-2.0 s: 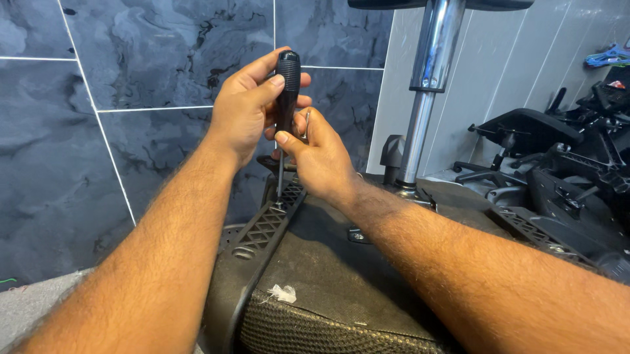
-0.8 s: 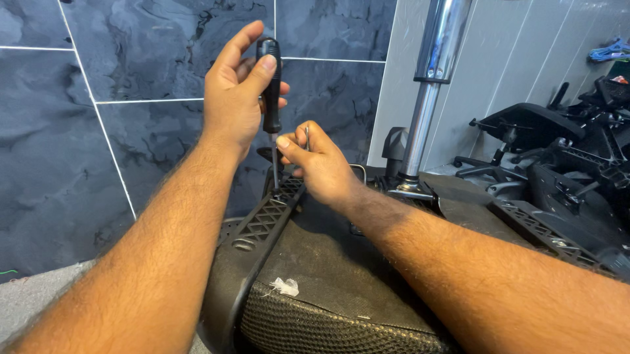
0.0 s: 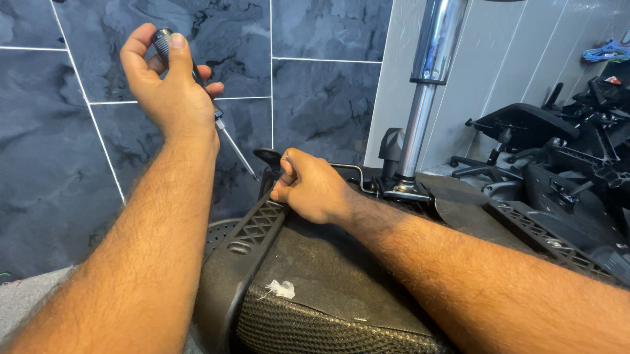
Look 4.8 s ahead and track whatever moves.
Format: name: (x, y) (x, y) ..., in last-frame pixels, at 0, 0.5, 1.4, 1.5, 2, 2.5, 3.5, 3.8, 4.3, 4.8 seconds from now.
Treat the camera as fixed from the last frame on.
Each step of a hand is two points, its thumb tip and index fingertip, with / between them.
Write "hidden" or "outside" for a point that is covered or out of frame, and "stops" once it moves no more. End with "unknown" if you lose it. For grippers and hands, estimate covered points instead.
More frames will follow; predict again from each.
black-handled screwdriver: (210, 106) (222, 123) (244, 128) (245, 128) (247, 128) (246, 113) (280, 117) (287, 116) (286, 121) (278, 119)
silver screw: (287, 157) (279, 165) (283, 163) (278, 166) (277, 165) (299, 142) (301, 152) (299, 153) (301, 157) (296, 160)
left hand: (177, 37)/(155, 27) (212, 51)/(205, 46) (225, 62)/(226, 55) (226, 62)/(227, 56) (227, 61)/(228, 55) (213, 48)/(210, 24) (298, 71)/(272, 35) (289, 74)/(278, 47) (287, 80)/(278, 54) (291, 81)/(284, 67)
right hand: (275, 192)/(291, 180) (276, 194)/(284, 187) (278, 202)/(284, 182) (279, 201)/(284, 185) (289, 196)/(286, 185) (274, 169)/(295, 156) (271, 174)/(299, 164) (274, 168)/(294, 164) (271, 180)/(293, 169) (268, 182)/(283, 174)

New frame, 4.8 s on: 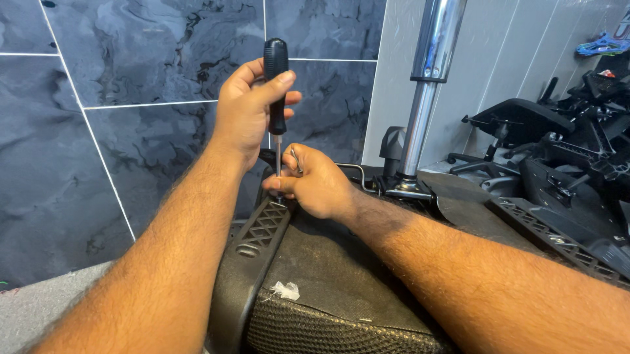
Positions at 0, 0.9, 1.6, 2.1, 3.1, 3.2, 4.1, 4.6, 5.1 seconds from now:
black-handled screwdriver: (277, 120) (292, 125) (246, 101) (238, 100) (247, 130) (249, 132) (206, 124) (245, 168) (238, 187)
black plastic lattice armrest: (253, 243) (253, 243) (253, 243) (253, 243) (253, 243) (253, 243) (232, 234) (220, 233) (200, 247)
silver screw: (295, 160) (297, 161) (297, 161) (301, 162) (336, 177) (340, 176) hidden hidden hidden
silver screw: (279, 201) (276, 200) (278, 199) (279, 196) (332, 182) (338, 186) hidden hidden hidden
left hand: (289, 82)/(281, 68) (294, 89)/(287, 64) (232, 57)/(219, 50) (221, 57)/(210, 51) (219, 82)/(239, 88) (229, 78)/(246, 91) (218, 72)/(219, 87) (271, 184)/(245, 191) (254, 207)/(242, 217)
right hand: (269, 182)/(282, 174) (281, 182)/(279, 168) (278, 190)/(297, 174) (280, 184)/(295, 171) (333, 162)/(332, 167) (338, 146)/(339, 170) (274, 207)/(278, 190) (280, 207)/(275, 192) (282, 216)/(284, 198)

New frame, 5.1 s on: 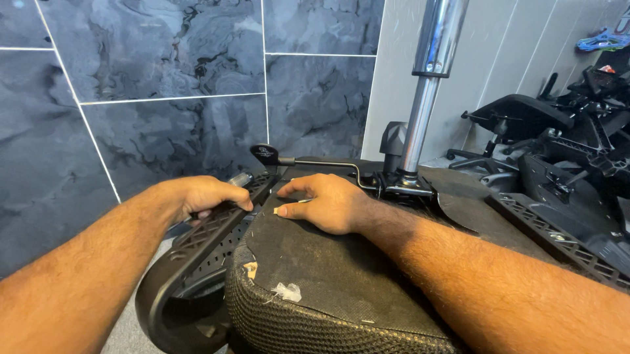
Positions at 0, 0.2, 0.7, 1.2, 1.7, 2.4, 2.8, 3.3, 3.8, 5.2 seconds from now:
black-handled screwdriver: (232, 184) (226, 206) (220, 253) (231, 254) (209, 255) (227, 288) (220, 294) (239, 236) (268, 151) (343, 153)
black plastic lattice armrest: (193, 246) (193, 265) (192, 313) (201, 315) (187, 309) (194, 319) (191, 321) (197, 325) stops
left hand: (249, 205)/(237, 215) (241, 226)/(233, 235) (230, 275)/(216, 273) (238, 281)/(219, 269) (220, 277)/(197, 261) (220, 322)/(224, 299) (214, 320)/(209, 301) (217, 277)/(210, 286) (263, 114)/(273, 144) (246, 144)/(248, 158)
right hand: (279, 215)/(281, 195) (279, 212)/(282, 199) (281, 212)/(283, 205) (286, 201)/(285, 200) (286, 193)/(286, 195) (290, 200)/(292, 202) (288, 199)/(288, 202) (296, 188)/(295, 205) (319, 131)/(286, 171) (333, 136)/(319, 116)

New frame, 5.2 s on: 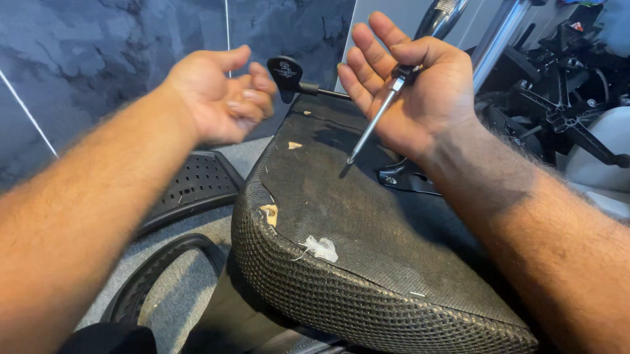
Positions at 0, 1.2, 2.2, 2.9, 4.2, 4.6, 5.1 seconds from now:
black-handled screwdriver: (402, 77) (394, 92) (493, 95) outside outside outside outside
office chair with mesh seat and chrome column: (404, 212) (404, 212) (453, 217) (466, 206) (532, 139) stops
left hand: (245, 51)/(249, 72) (146, 242)/(135, 259) (344, 171)/(283, 136) (328, 162)/(322, 186) outside outside outside
right hand: (399, 47)/(373, 15) (382, 68)/(365, 48) (468, 86)/(462, 98) (619, 222)/(608, 236) outside outside outside

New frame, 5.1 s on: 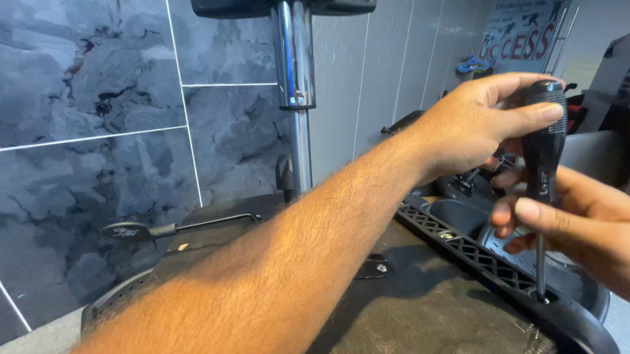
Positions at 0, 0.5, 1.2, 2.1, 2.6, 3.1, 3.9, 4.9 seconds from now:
black-handled screwdriver: (542, 189) (539, 187) (539, 184) (553, 188) (551, 197) (555, 192) (556, 202) (588, 206)
silver screw: (540, 299) (529, 292) (525, 288) (525, 297) (532, 302) (532, 304) (548, 317) (543, 316)
left hand: (556, 111)/(563, 85) (552, 109)/(570, 58) (553, 123)/(562, 64) (572, 100)/(602, 60) (592, 126)/(584, 87) (577, 104)/(603, 69) (595, 123)/(569, 90) outside
right hand: (528, 202)/(509, 187) (537, 228)/(522, 221) (538, 222)/(523, 222) (544, 190)/(535, 197) (541, 183)/(547, 178) (558, 171)/(536, 179) (547, 202)/(550, 197) (579, 205)/(573, 201)

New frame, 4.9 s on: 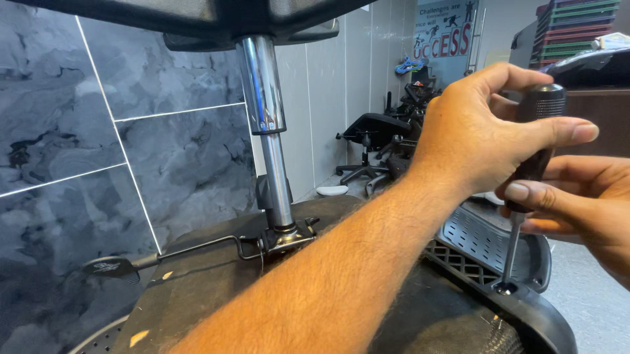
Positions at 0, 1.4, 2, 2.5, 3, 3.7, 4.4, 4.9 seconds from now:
black-handled screwdriver: (523, 189) (507, 192) (524, 189) (520, 195) (520, 196) (510, 195) (493, 195) (489, 198)
left hand: (590, 129)/(547, 90) (515, 104)/(544, 75) (588, 135)/(547, 108) (588, 139)/(549, 101) (567, 132)/(550, 88) (555, 135)/(525, 100) (519, 136)/(498, 122) (513, 132)/(492, 116)
right hand: (516, 188)/(511, 185) (517, 187)/(501, 180) (521, 195)/(513, 189) (513, 213)/(517, 188) (515, 210)/(507, 173) (508, 207)/(504, 184) (489, 207)/(485, 192) (488, 222)/(477, 190)

